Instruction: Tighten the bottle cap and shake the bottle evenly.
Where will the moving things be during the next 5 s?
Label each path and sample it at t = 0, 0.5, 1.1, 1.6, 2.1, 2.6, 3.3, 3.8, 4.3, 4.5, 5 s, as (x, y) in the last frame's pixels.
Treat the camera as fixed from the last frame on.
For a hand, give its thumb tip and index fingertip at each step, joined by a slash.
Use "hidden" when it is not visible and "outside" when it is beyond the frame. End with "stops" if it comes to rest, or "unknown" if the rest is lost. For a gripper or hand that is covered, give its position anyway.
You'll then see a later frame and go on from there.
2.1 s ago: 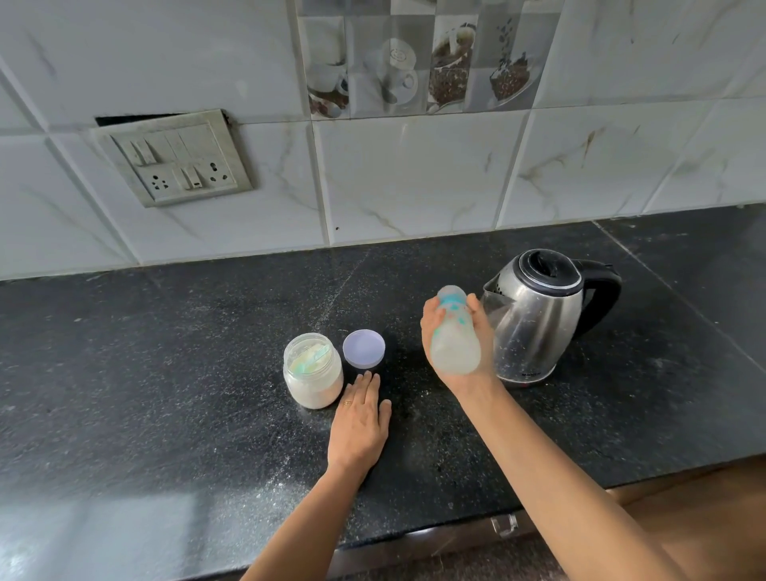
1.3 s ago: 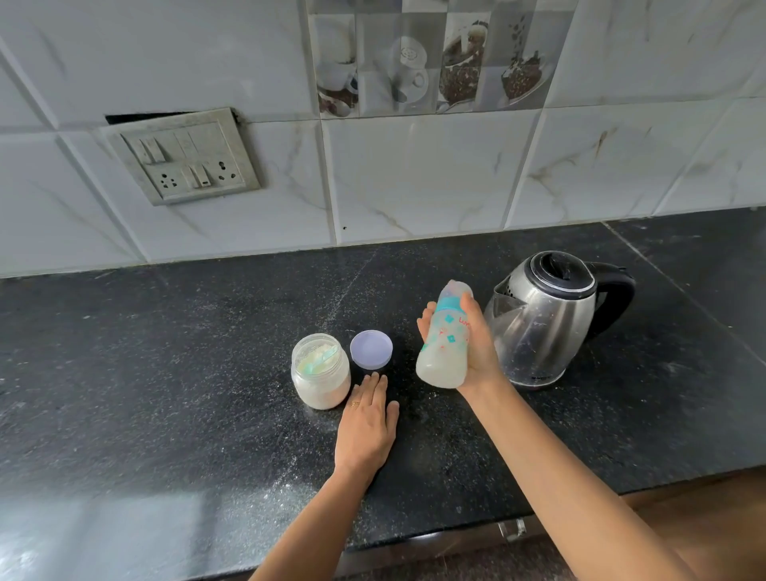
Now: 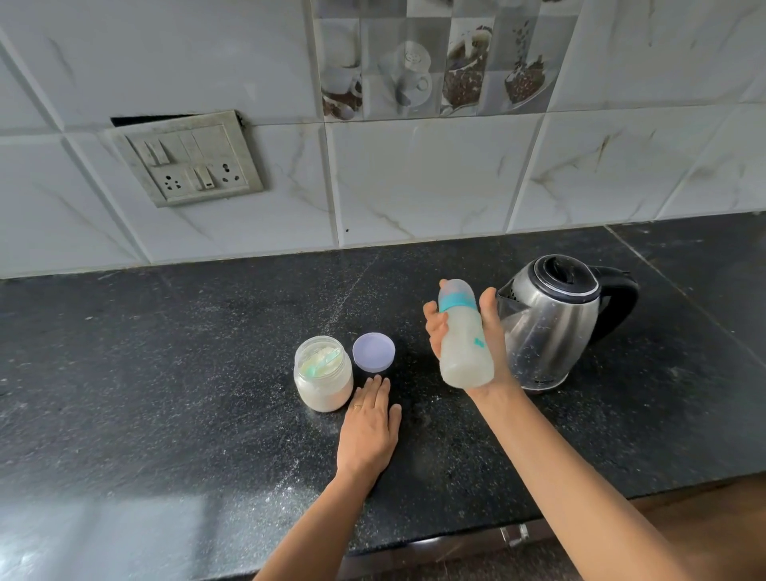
baby bottle with teal collar: (463, 335) (458, 344) (454, 345) (466, 330) (452, 351) (445, 347) (455, 344) (455, 343) (458, 323) (455, 343) (467, 338)
right hand: (481, 285)/(436, 292) (459, 301)/(427, 308) (463, 300)/(428, 309) (477, 291)/(443, 296) (459, 301)/(424, 303) (449, 300)/(434, 289) (460, 301)/(431, 293) (457, 297)/(430, 288) (467, 286)/(432, 284) (449, 293)/(421, 287) (475, 290)/(434, 290)

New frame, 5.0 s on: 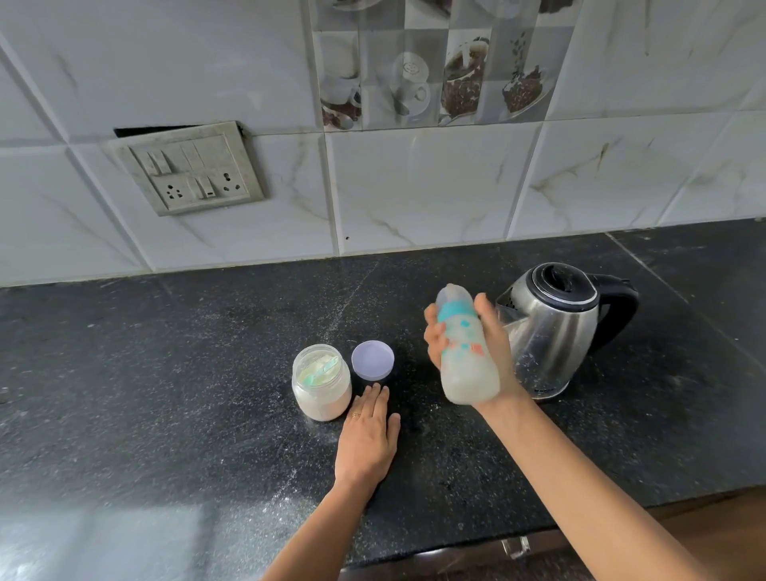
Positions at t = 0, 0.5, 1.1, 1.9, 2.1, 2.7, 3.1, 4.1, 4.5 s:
baby bottle with teal collar: (464, 346) (474, 334) (467, 339) (460, 350) (468, 351) (473, 338) (482, 333) (463, 341) (467, 343)
right hand: (472, 298)/(431, 298) (482, 293)/(444, 290) (475, 301)/(436, 300) (456, 305)/(424, 302) (460, 305)/(430, 312) (466, 288)/(431, 291) (475, 288)/(436, 287) (475, 304)/(437, 295) (460, 294)/(427, 287)

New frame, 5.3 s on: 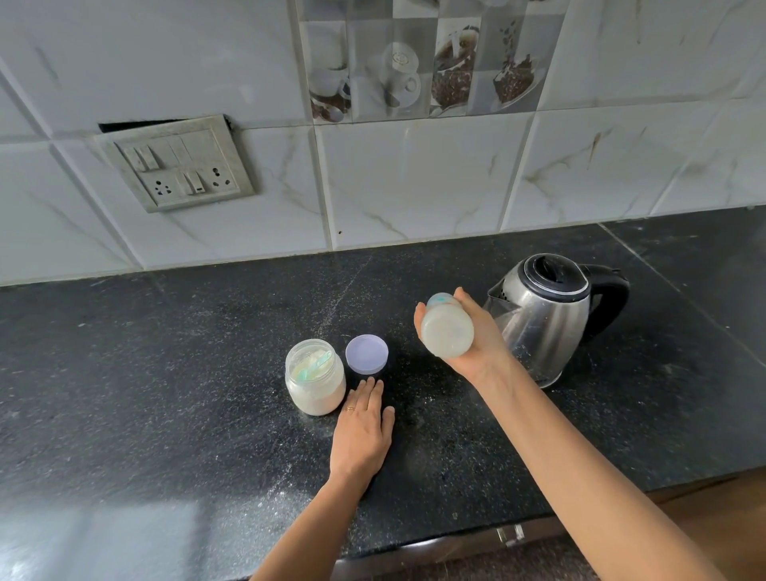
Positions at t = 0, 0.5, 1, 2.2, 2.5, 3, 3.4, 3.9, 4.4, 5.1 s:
baby bottle with teal collar: (446, 326) (442, 316) (448, 308) (458, 326) (453, 324) (442, 332) (457, 326) (463, 330) (465, 330) (454, 327)
right hand: (451, 285)/(430, 298) (439, 276)/(414, 284) (437, 272)/(407, 281) (433, 281)/(402, 278) (432, 282)/(400, 282) (427, 289)/(398, 283) (442, 284)/(407, 283) (450, 286)/(418, 282) (451, 288)/(421, 283) (448, 286)/(410, 289)

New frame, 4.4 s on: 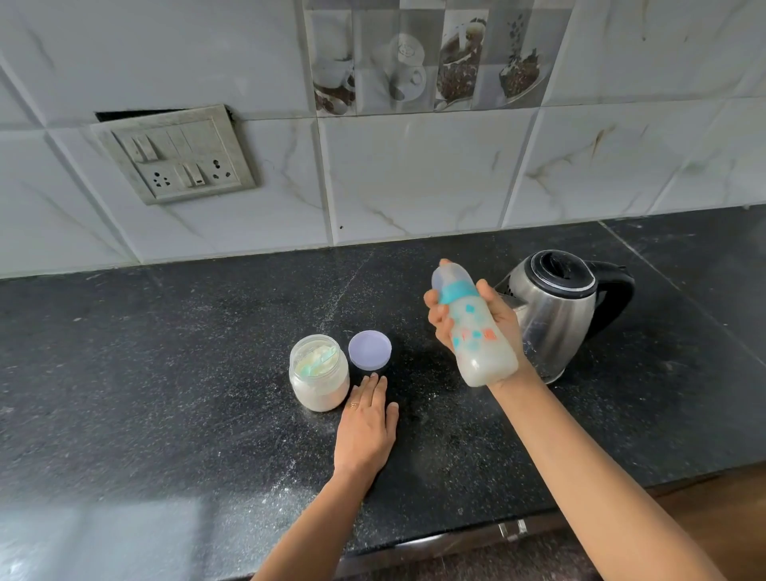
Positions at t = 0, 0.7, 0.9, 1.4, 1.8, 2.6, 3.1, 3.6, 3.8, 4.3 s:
baby bottle with teal collar: (473, 326) (462, 323) (453, 319) (455, 321) (463, 323) (444, 320) (441, 315) (448, 297) (444, 290) (456, 295)
right hand: (460, 283)/(428, 279) (457, 282)/(418, 284) (460, 283)/(424, 281) (456, 283)/(418, 283) (458, 283)/(421, 279) (442, 281)/(416, 284) (431, 272)/(402, 283) (448, 272)/(431, 276) (450, 271)/(430, 278) (443, 265)/(413, 273)

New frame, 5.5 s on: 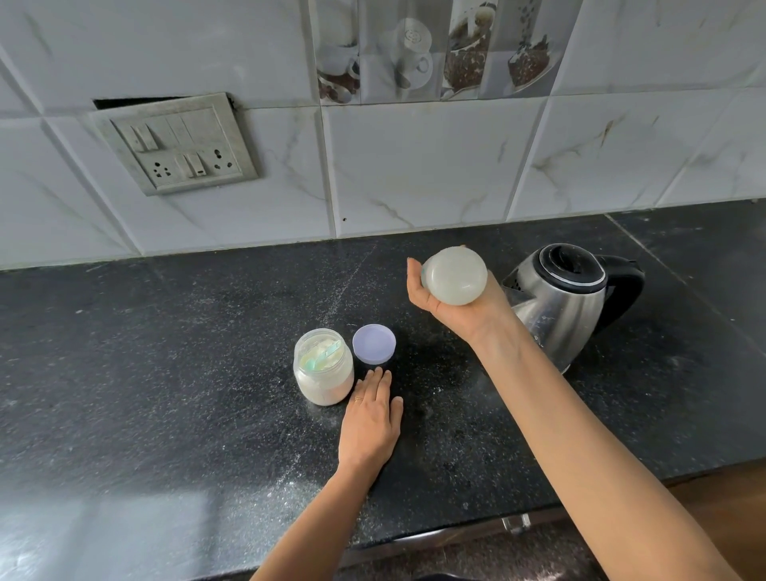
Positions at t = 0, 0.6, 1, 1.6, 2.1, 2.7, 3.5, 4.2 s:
baby bottle with teal collar: (452, 276) (455, 277) (463, 276) (471, 290) (473, 304) (473, 309) (465, 293) (469, 308)
right hand: (450, 241)/(430, 256) (456, 257)/(442, 266) (463, 250)/(444, 252) (469, 247)/(426, 245) (459, 258)/(421, 255) (462, 259)/(428, 252) (474, 256)/(432, 258) (459, 262)/(425, 259)

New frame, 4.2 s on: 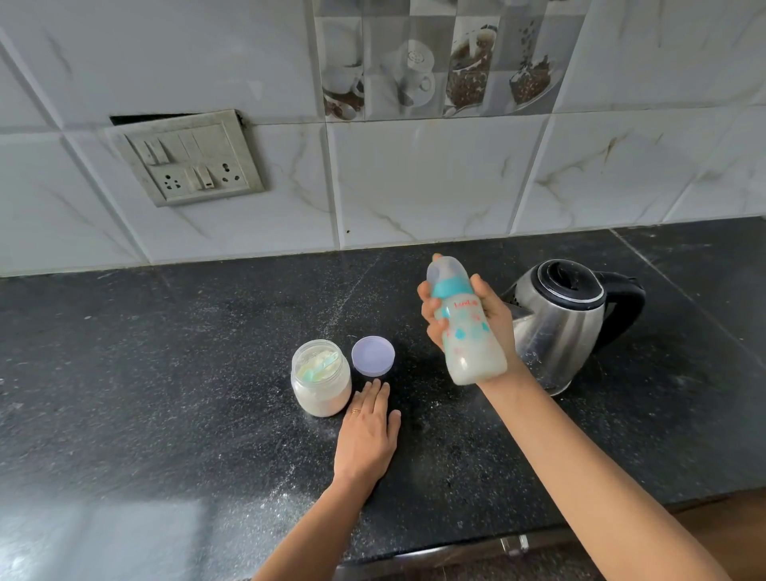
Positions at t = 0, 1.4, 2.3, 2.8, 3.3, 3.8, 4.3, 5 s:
baby bottle with teal collar: (464, 322) (461, 307) (454, 305) (458, 324) (460, 315) (458, 305) (463, 321) (474, 307)
right hand: (454, 277)/(422, 273) (462, 275)/(420, 275) (463, 272)/(423, 269) (449, 278)/(422, 267) (455, 273)/(419, 267) (464, 272)/(423, 267) (460, 276)/(432, 265) (476, 267)/(436, 264)

